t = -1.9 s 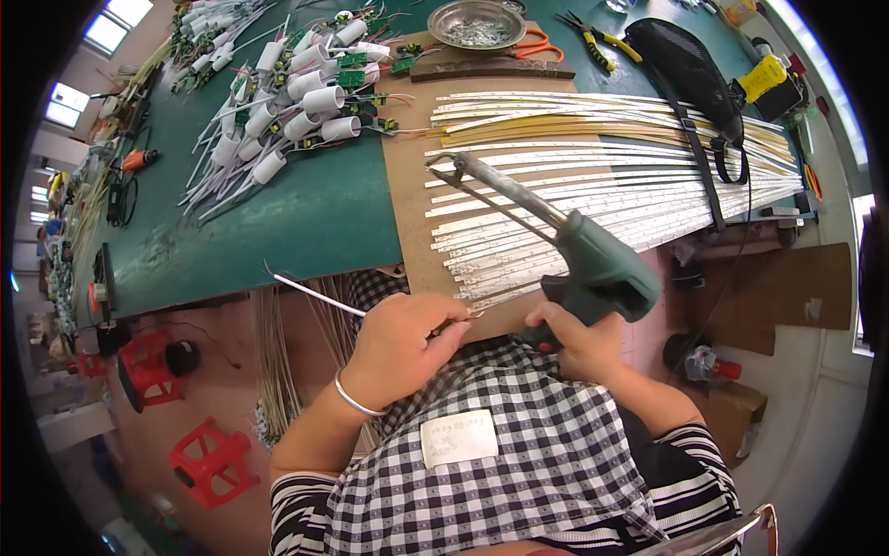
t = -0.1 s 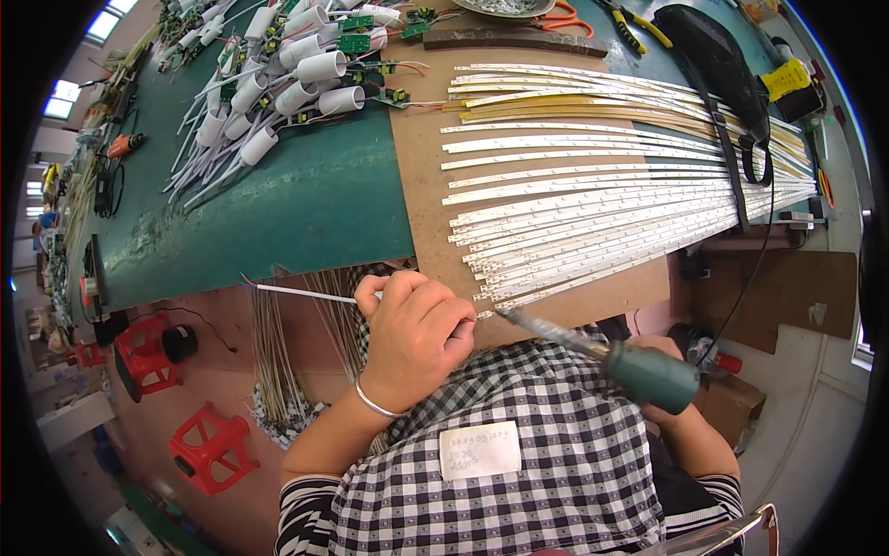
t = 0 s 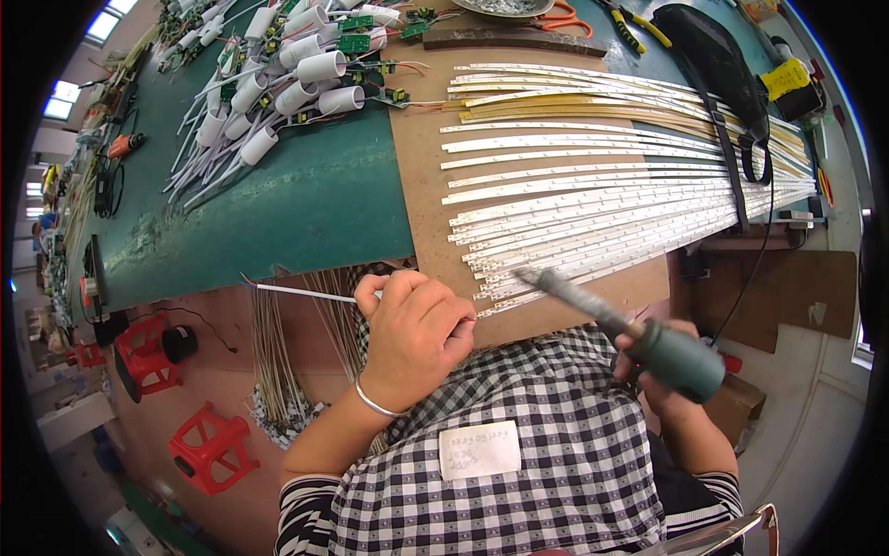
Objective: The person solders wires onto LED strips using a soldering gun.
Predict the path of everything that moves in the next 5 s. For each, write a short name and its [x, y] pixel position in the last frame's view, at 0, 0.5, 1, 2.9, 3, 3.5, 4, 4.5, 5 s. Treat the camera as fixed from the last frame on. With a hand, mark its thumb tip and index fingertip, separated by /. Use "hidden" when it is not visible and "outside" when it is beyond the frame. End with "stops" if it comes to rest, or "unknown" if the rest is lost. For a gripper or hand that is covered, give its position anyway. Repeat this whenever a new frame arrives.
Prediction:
green soldering gun: [658, 349] [612, 250] [577, 239] [623, 365] [624, 365] [648, 274] [601, 242] [601, 241] [650, 341]
white-capped LED driver with cable: [353, 300] [352, 303] [351, 297] hidden [372, 303] [371, 304] [369, 306] [357, 305] [387, 303]
right hand: [628, 387]/[620, 347] [601, 310]/[558, 252] [570, 295]/[527, 260] [610, 391]/[610, 358] [611, 391]/[612, 360] [631, 331]/[606, 260] [587, 301]/[561, 216] [583, 298]/[559, 218] [637, 364]/[629, 333]

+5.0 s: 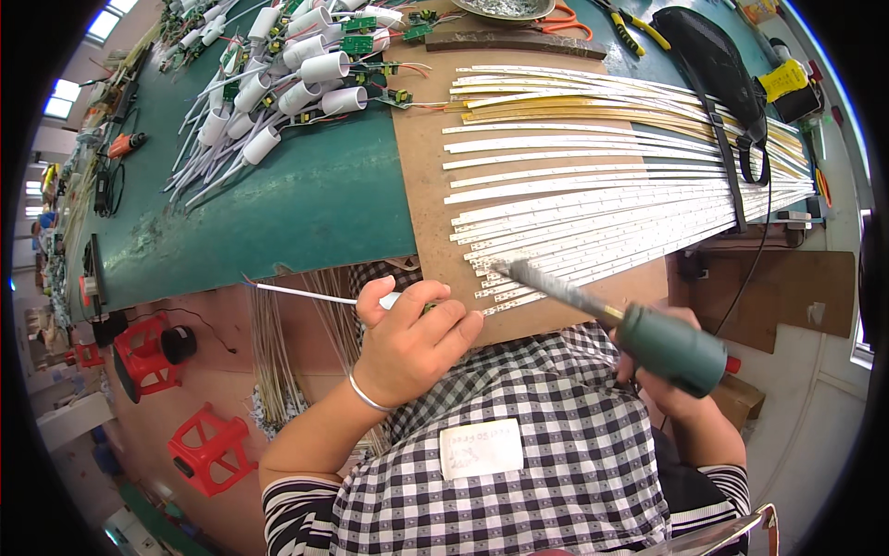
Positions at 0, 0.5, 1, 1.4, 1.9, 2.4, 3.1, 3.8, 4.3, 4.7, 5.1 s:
green soldering gun: [649, 338] [619, 365] [661, 288] [611, 239] [606, 234] [607, 240] [625, 364] [652, 354] [669, 325] [672, 312] [673, 314]
white-capped LED driver with cable: [389, 300] [390, 299] [388, 299] [386, 302] [372, 304] [358, 301] [368, 304] [369, 305] [380, 302] [395, 304] [395, 304]
white-capped LED driver with cable: [261, 146] [261, 146] [261, 146] [261, 146] [261, 146] [261, 146] [261, 146] [261, 146] [261, 146] [261, 146] [266, 172]
left hand: [463, 324]/[474, 321] [461, 324]/[470, 319] [460, 323]/[471, 320] [461, 326]/[470, 322] [463, 328]/[464, 323] [461, 323]/[464, 317] [464, 319]/[464, 317] [464, 319]/[463, 318] [476, 316]/[474, 314] [391, 204]/[382, 194] [340, 168]/[339, 153]
right hand: [636, 360]/[628, 330] [615, 390]/[611, 363] [641, 335]/[617, 278] [603, 287]/[573, 230] [603, 282]/[574, 229] [601, 287]/[571, 233] [610, 395]/[613, 349] [622, 380]/[618, 351] [641, 340]/[628, 317] [652, 340]/[635, 297] [652, 345]/[647, 301]

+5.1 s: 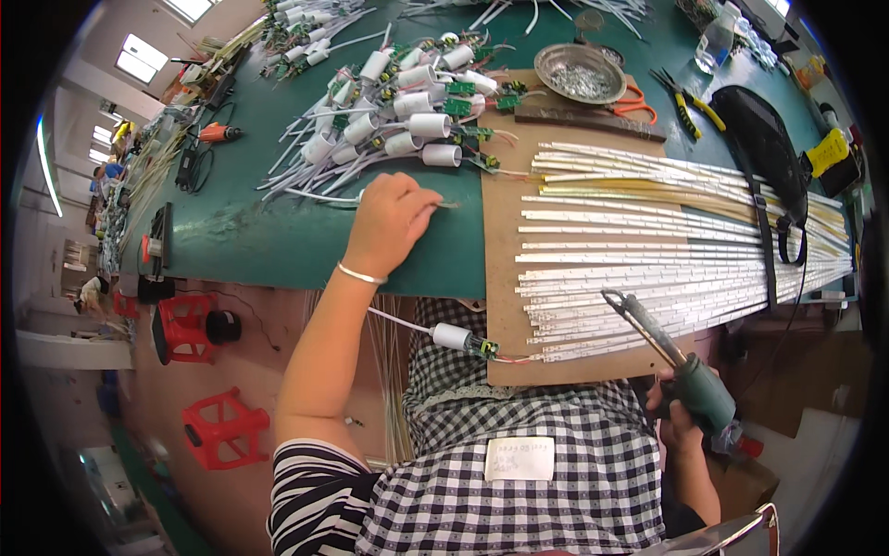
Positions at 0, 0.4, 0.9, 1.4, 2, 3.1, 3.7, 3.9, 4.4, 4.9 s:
green soldering gun: [694, 382] [685, 387] [683, 388] [683, 412] [671, 430] [635, 425] [665, 318] [644, 320] [634, 322] [671, 402]
white-capped LED driver with cable: [361, 200] [379, 213] [376, 224] [442, 261] [453, 296] [453, 292] [453, 291] [452, 292] [452, 293] [454, 309]
left hand: [426, 210]/[427, 197] [461, 255]/[461, 245] [457, 260]/[454, 254] [492, 319]/[490, 313] [514, 366]/[516, 363] [511, 362]/[515, 360] [510, 361]/[514, 359] [510, 364]/[514, 361] [510, 362]/[519, 360] [516, 364]/[524, 361]
right hand: [670, 407]/[674, 368] [660, 409]/[667, 368] [660, 408]/[650, 377] [661, 425]/[663, 398] [645, 451]/[652, 426] [618, 450]/[632, 413] [658, 362]/[634, 294] [634, 359]/[614, 291] [619, 364]/[596, 309] [641, 422]/[640, 390]

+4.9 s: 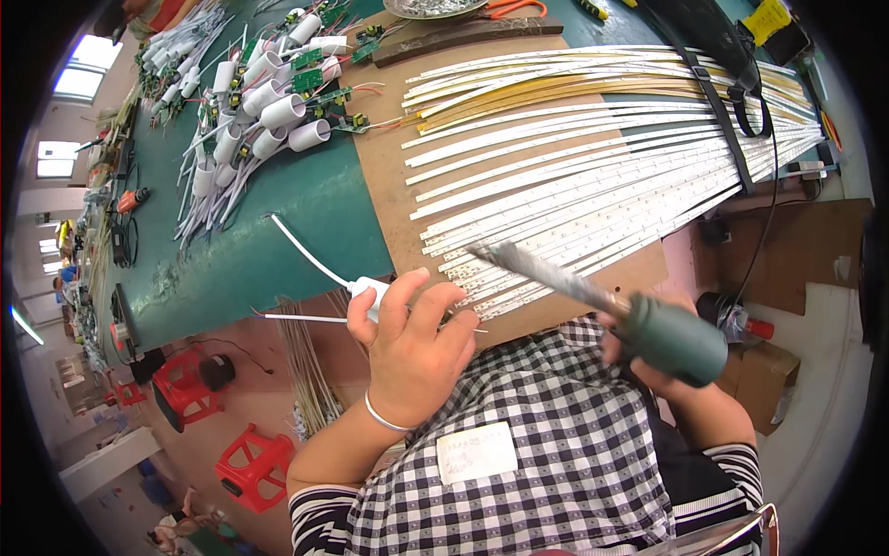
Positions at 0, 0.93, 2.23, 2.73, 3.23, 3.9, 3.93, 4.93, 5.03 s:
green soldering gun: [653, 331] [636, 354] [612, 228] [603, 226] [600, 227] [603, 229] [609, 233] [635, 354] [652, 346]
right hand: [621, 363]/[612, 324] [616, 385]/[623, 345] [593, 283]/[571, 228] [586, 284]/[559, 228] [581, 286]/[555, 234] [582, 286]/[556, 240] [589, 285]/[563, 238] [618, 381]/[621, 339] [621, 378]/[623, 336]

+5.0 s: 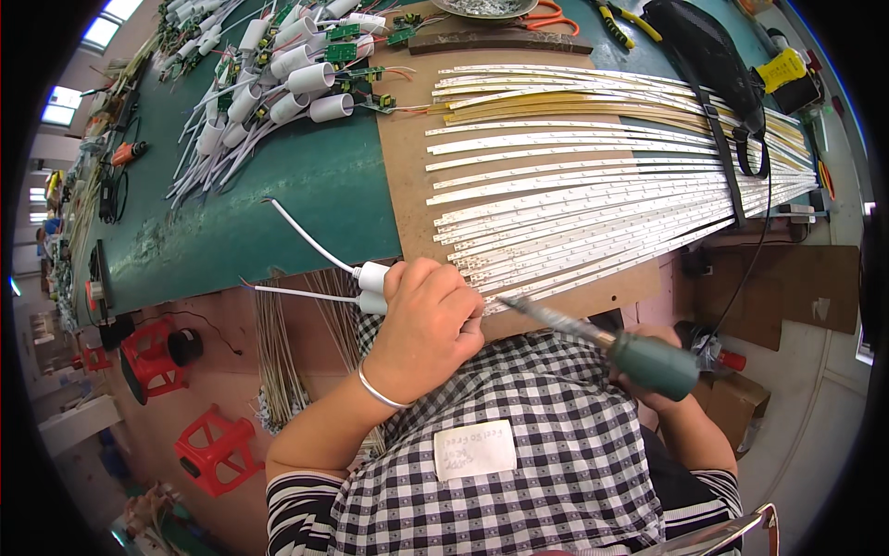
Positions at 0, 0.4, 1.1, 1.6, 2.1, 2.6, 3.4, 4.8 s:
green soldering gun: [639, 357] [697, 294] [689, 255] [687, 247] [680, 247] [672, 247] [677, 231] [683, 253]
white-capped LED driver with cable: [371, 302] [371, 302] [371, 302] [320, 299] [327, 306] [433, 339] hidden [393, 328]
white-capped LED driver with cable: [372, 277] [372, 276] [371, 278] [339, 264] [342, 274] [398, 303] hidden [402, 303]
white-capped LED driver with cable: [331, 107] [331, 107] [331, 107] [331, 107] [331, 107] [331, 107] [331, 107] [310, 156]
long white LED strip: [567, 284] [567, 284] [567, 284] [557, 292] [555, 293] [544, 299] [545, 299] [553, 297]
long white LED strip: [564, 278] [564, 278] [564, 278] [554, 284] [552, 285] [542, 291] [542, 291] [550, 286]
left hand: [467, 320]/[473, 317] [465, 322]/[472, 315] [464, 322]/[471, 316] [417, 334]/[430, 293] [425, 331]/[441, 307] [406, 351]/[426, 332] [443, 340]/[459, 323] [410, 171]/[401, 165]
right hand: [608, 387]/[612, 346] [672, 337]/[646, 288] [675, 298]/[648, 248] [672, 286]/[649, 241] unknown

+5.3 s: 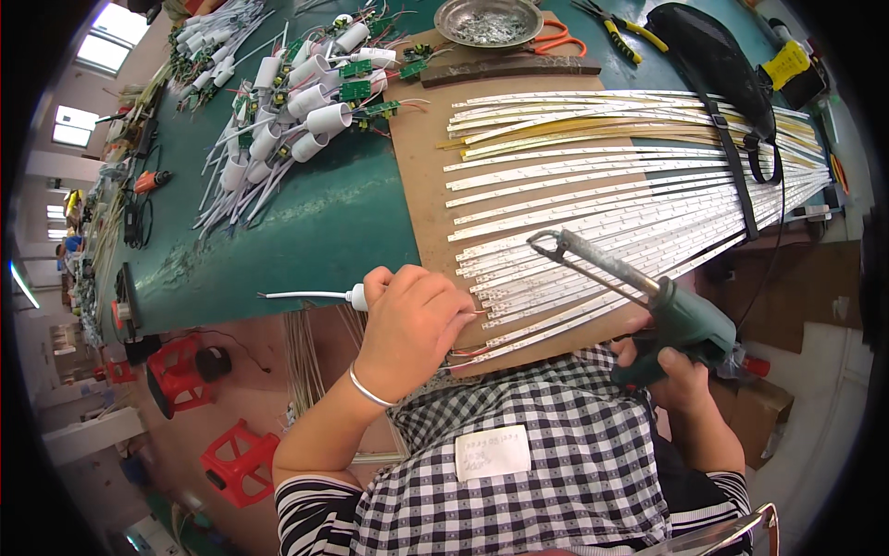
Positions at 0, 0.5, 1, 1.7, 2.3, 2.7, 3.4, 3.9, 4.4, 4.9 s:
green soldering gun: [681, 314] [654, 372] [627, 380] [636, 373] [618, 245] [612, 245] [605, 248] [601, 250] [597, 252] [608, 258]
white-capped LED driver with cable: [358, 296] [459, 328] [462, 329] [465, 329] [467, 331] [447, 328] [439, 341] [455, 335] [459, 334] [464, 327]
left hand: [465, 316]/[462, 313] [469, 327]/[464, 326] [467, 333]/[462, 329] [464, 332]/[464, 328] [467, 332]/[464, 328] [464, 331]/[463, 327] [465, 351]/[466, 340] [466, 340]/[462, 334] [463, 338]/[461, 334] [468, 331]/[463, 331]
right hand: [663, 357]/[634, 314] [634, 400]/[641, 353] [608, 407]/[615, 365] [610, 402]/[621, 358] [613, 298]/[578, 238] [598, 293]/[571, 238] [593, 297]/[565, 246] unknown

